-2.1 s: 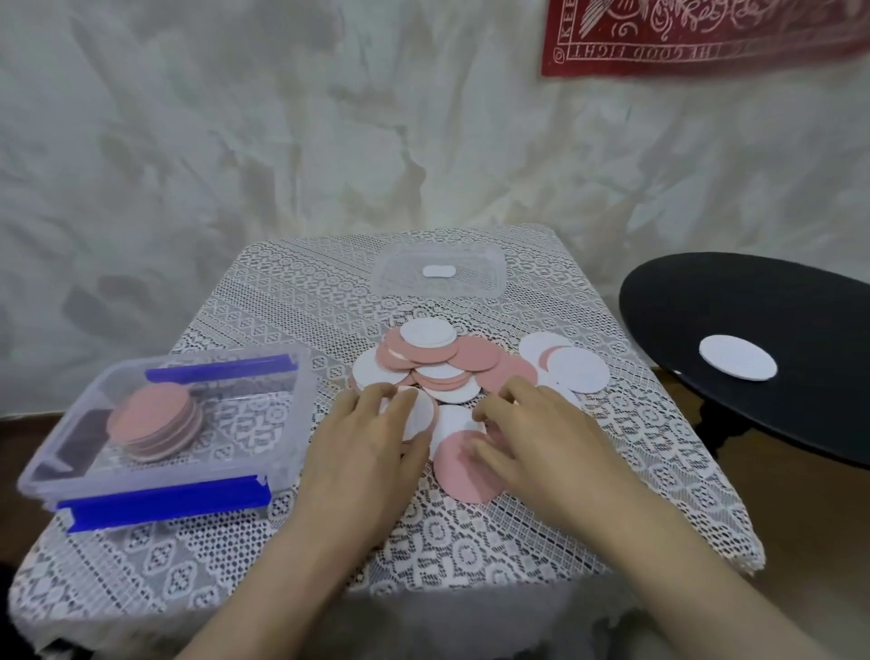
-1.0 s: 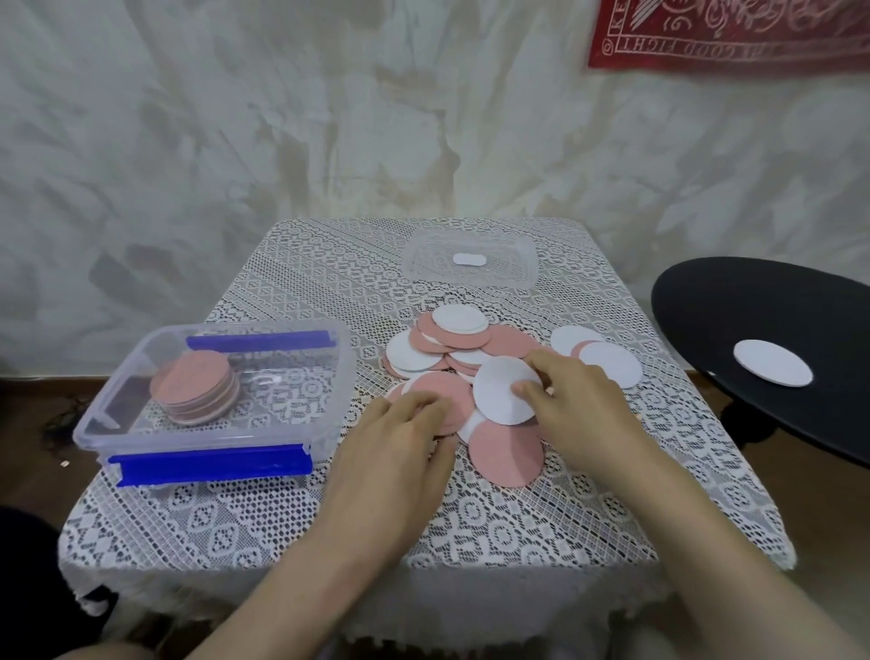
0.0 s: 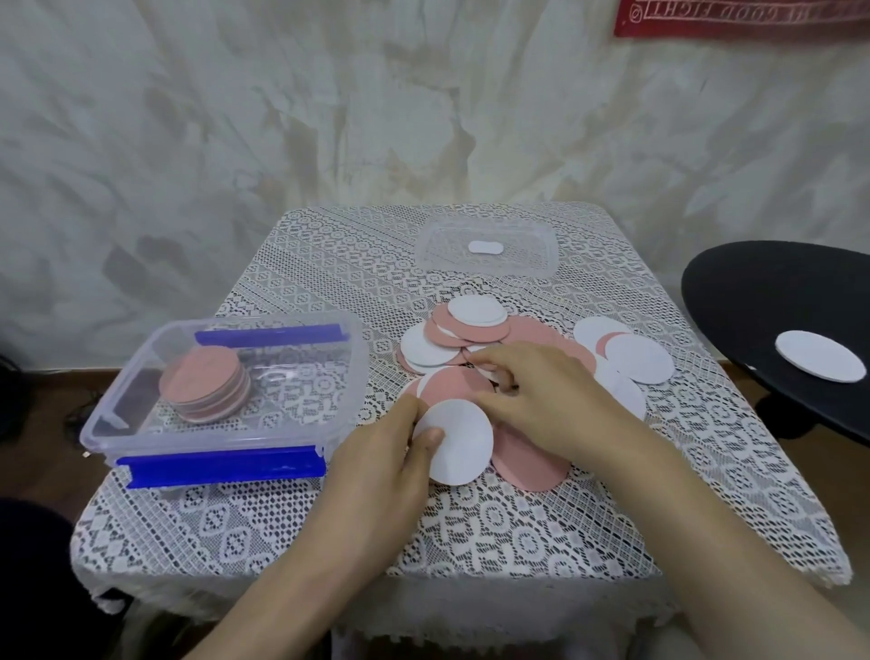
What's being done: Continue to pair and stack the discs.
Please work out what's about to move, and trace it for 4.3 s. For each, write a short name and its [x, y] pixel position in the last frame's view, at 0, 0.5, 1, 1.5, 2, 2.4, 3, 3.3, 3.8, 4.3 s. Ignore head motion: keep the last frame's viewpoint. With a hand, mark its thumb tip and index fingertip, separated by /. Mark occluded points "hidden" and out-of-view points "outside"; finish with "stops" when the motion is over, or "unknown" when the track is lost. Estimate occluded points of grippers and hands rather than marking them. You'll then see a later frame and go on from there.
pink disc: hidden [512, 398] [515, 404] [451, 451] [436, 456] [434, 456] hidden hidden hidden hidden
pink disc: [455, 385] [455, 385] [455, 385] [455, 385] [452, 400] [500, 383] [466, 469] [448, 466] [444, 462] [389, 452]
left hand: [436, 423]/[436, 433] [445, 423]/[445, 428] [434, 420]/[453, 428] [430, 435]/[448, 435] [416, 441]/[433, 443] [416, 438]/[436, 441] [444, 452]/[470, 442] [437, 458]/[442, 449] [431, 458]/[426, 469] [382, 453]/[374, 466]
right hand: [461, 394]/[458, 356] [498, 404]/[525, 373] [532, 386]/[541, 411] [485, 410]/[483, 429] [455, 404]/[480, 381] [490, 390]/[522, 379] [476, 452]/[468, 449] [466, 455]/[466, 441] [470, 454]/[475, 460] [433, 442]/[424, 438]

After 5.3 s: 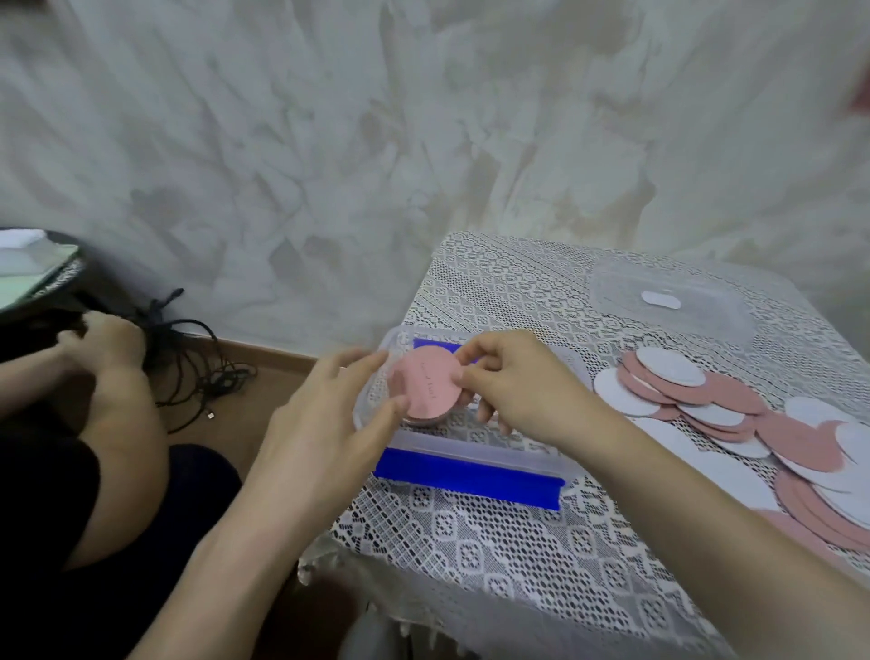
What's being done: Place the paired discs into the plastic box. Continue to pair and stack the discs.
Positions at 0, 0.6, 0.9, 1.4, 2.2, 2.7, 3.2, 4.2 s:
white disc: [666, 438] [666, 438] [666, 438] [666, 438] [666, 438] [666, 438] [675, 457] [710, 499]
left hand: [409, 389]/[392, 344] [401, 396]/[382, 338] [403, 395]/[381, 336] [413, 363]/[395, 329] [706, 440]/[680, 402] [687, 483]/[676, 450] [692, 487]/[660, 429] [709, 486]/[704, 477]
right hand: [455, 371]/[453, 373] [421, 418]/[434, 379] [440, 398]/[434, 375] [456, 381]/[468, 361] [784, 436]/[780, 414] [785, 474]/[761, 455] [695, 444]/[688, 440] [762, 512]/[756, 495]

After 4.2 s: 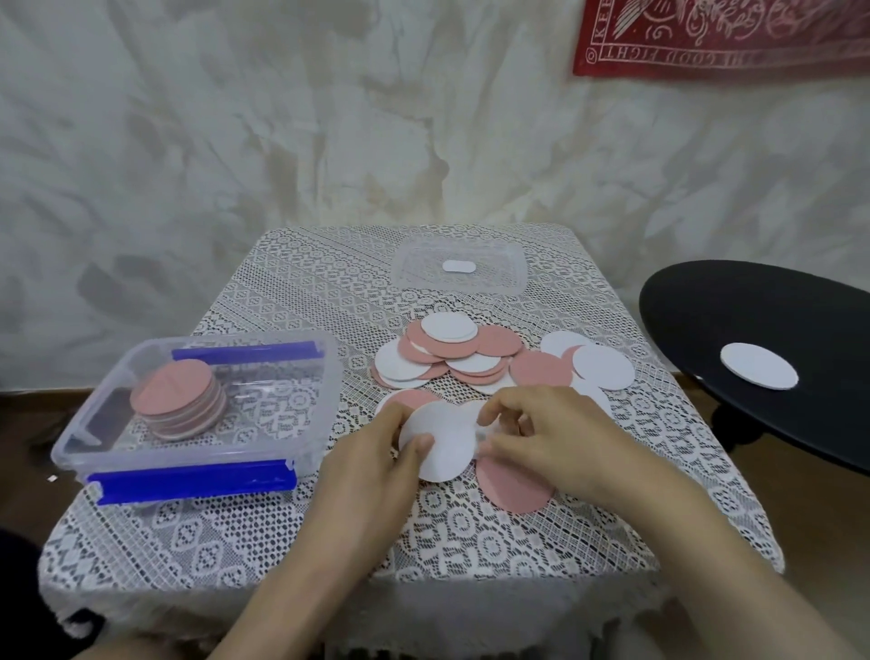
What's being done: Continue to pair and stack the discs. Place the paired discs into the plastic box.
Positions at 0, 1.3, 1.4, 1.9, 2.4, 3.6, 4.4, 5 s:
pink disc: [514, 480] [431, 439] [424, 441] [424, 440] [425, 441] hidden hidden hidden
white disc: [476, 416] [486, 423] [486, 423] [487, 424] [502, 412] [432, 456] [368, 449] [156, 426]
left hand: [428, 430]/[430, 423] [421, 426]/[436, 411] [416, 425]/[429, 416] [415, 425]/[426, 418] [416, 427]/[429, 412] [423, 458]/[440, 438] [355, 448]/[358, 455] [131, 424]/[143, 395]
right hand: [480, 441]/[481, 427] [486, 407]/[486, 387] [484, 429]/[492, 387] [480, 436]/[501, 394] [507, 406]/[511, 405] [454, 461]/[462, 472] [389, 447]/[396, 460] [182, 409]/[160, 397]

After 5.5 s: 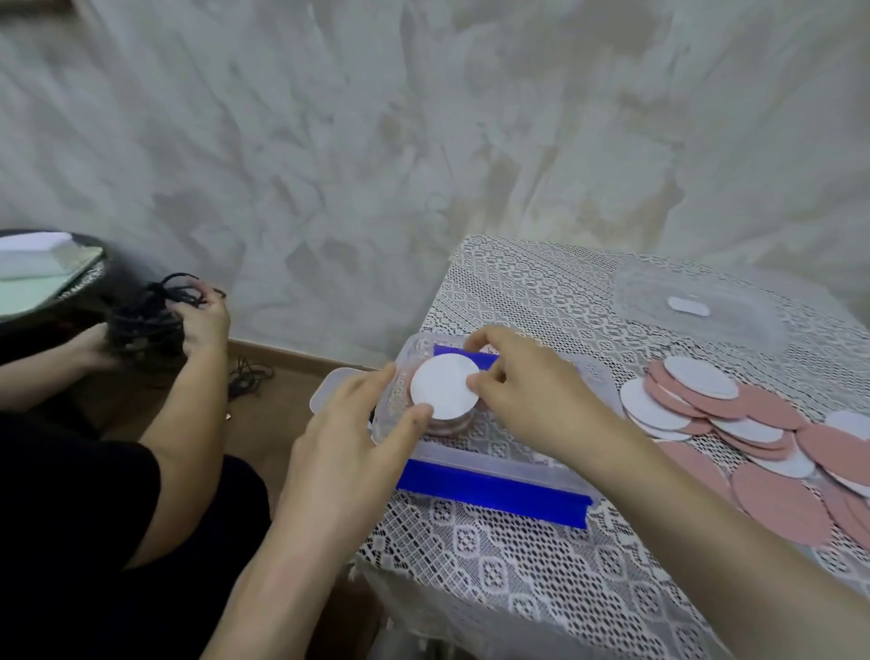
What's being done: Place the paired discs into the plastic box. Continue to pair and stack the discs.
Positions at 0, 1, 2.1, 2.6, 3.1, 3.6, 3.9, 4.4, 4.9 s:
white disc: [700, 377] [700, 377] [700, 377] [700, 377] [700, 377] [696, 374] [739, 428] [733, 446] [766, 468]
left hand: [427, 398]/[397, 354] [438, 398]/[402, 353] [764, 472]/[717, 445] [764, 477]/[730, 449] [748, 485]/[737, 474] [735, 467]/[731, 464] [738, 468]/[733, 461] [744, 468]/[746, 465] [789, 479]/[760, 436]
right hand: [470, 374]/[460, 357] [446, 409]/[455, 368] [856, 478]/[844, 450] outside [832, 474]/[817, 467] [725, 401]/[707, 375] [778, 462]/[752, 438] [748, 451]/[757, 417] [784, 438]/[793, 449]

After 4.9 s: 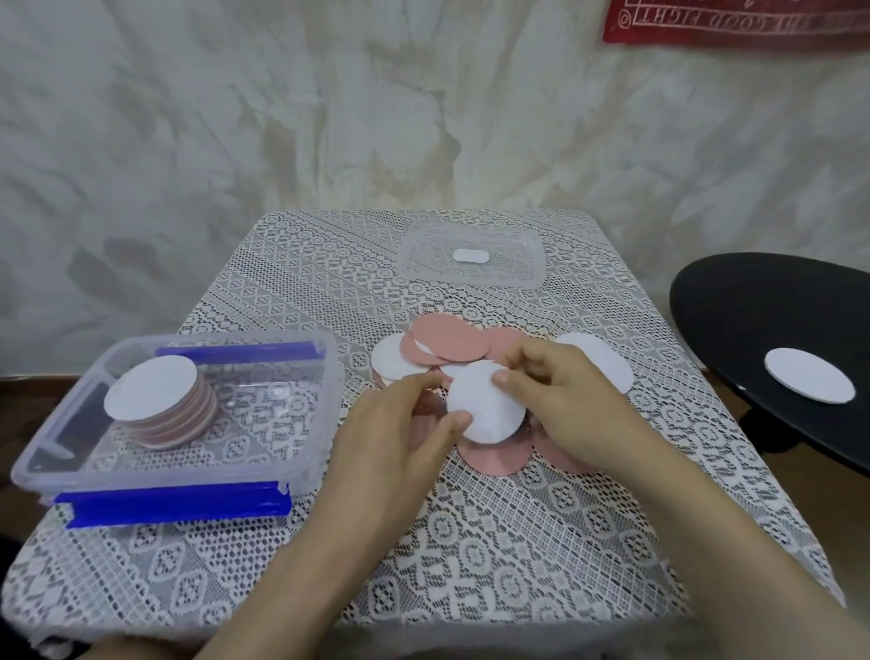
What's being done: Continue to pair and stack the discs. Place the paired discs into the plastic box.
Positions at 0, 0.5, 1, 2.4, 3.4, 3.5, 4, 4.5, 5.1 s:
white disc: [485, 401] [445, 433] [442, 423] hidden hidden hidden hidden hidden hidden
white disc: [455, 370] [489, 388] [508, 374] [448, 421] hidden hidden hidden hidden hidden
pink disc: [457, 340] [457, 340] [457, 340] [483, 373] [433, 485] [433, 490] [424, 498] [340, 470] [141, 446]
left hand: [469, 412]/[458, 375] [445, 407]/[445, 414] [431, 401]/[450, 376] [429, 411]/[451, 380] [428, 479]/[447, 454] [427, 487]/[444, 464] [414, 496]/[426, 497] [334, 463]/[340, 469] [108, 439]/[114, 425]
right hand: [495, 371]/[496, 380] [478, 404]/[489, 359] [517, 365]/[509, 368] [476, 388]/[495, 355] [459, 476]/[465, 477] [454, 481]/[455, 477] [446, 503]/[455, 511] [378, 460]/[375, 461] [188, 419]/[173, 410]

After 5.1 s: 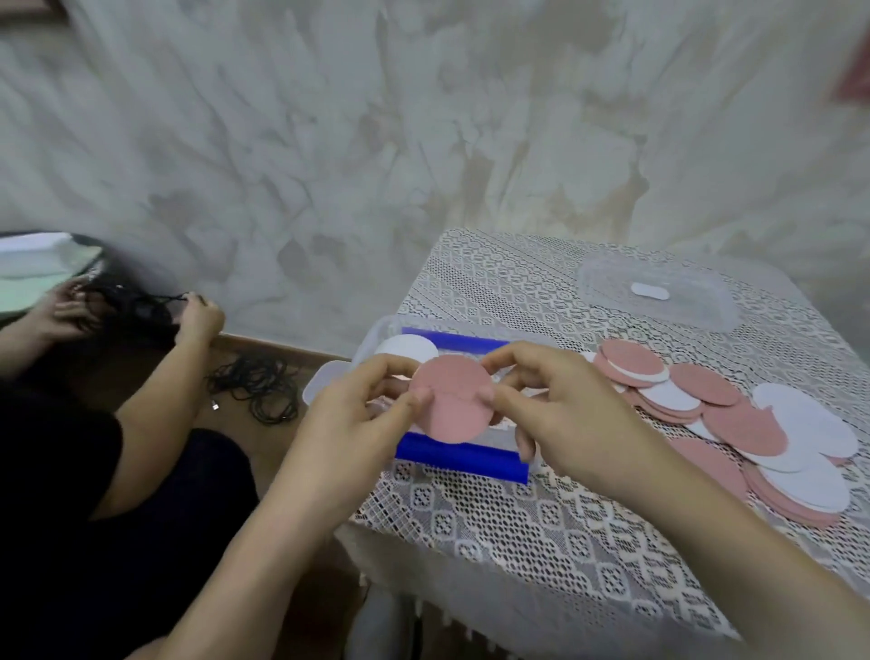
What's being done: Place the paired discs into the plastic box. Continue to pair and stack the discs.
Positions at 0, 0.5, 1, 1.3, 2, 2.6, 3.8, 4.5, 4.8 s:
pink disc: [451, 397] [409, 370] [403, 364] [403, 352] [430, 355] stops
pink disc: [745, 427] [745, 427] [745, 427] [745, 427] [745, 427] [745, 427] [735, 459] [688, 457] [685, 457]
left hand: [424, 387]/[432, 378] [379, 372]/[368, 331] [376, 373]/[366, 330] [371, 375]/[364, 331] [445, 353]/[435, 326] [694, 416]/[651, 398] [730, 468]/[712, 416] [681, 437]/[682, 453] [684, 440]/[693, 427]
right hand: [483, 385]/[476, 375] [432, 358]/[431, 346] [411, 392]/[423, 361] [424, 374]/[418, 352] [481, 365]/[498, 351] [760, 417]/[765, 398] [752, 447]/[744, 459] [754, 444]/[770, 411] [750, 447]/[784, 419]

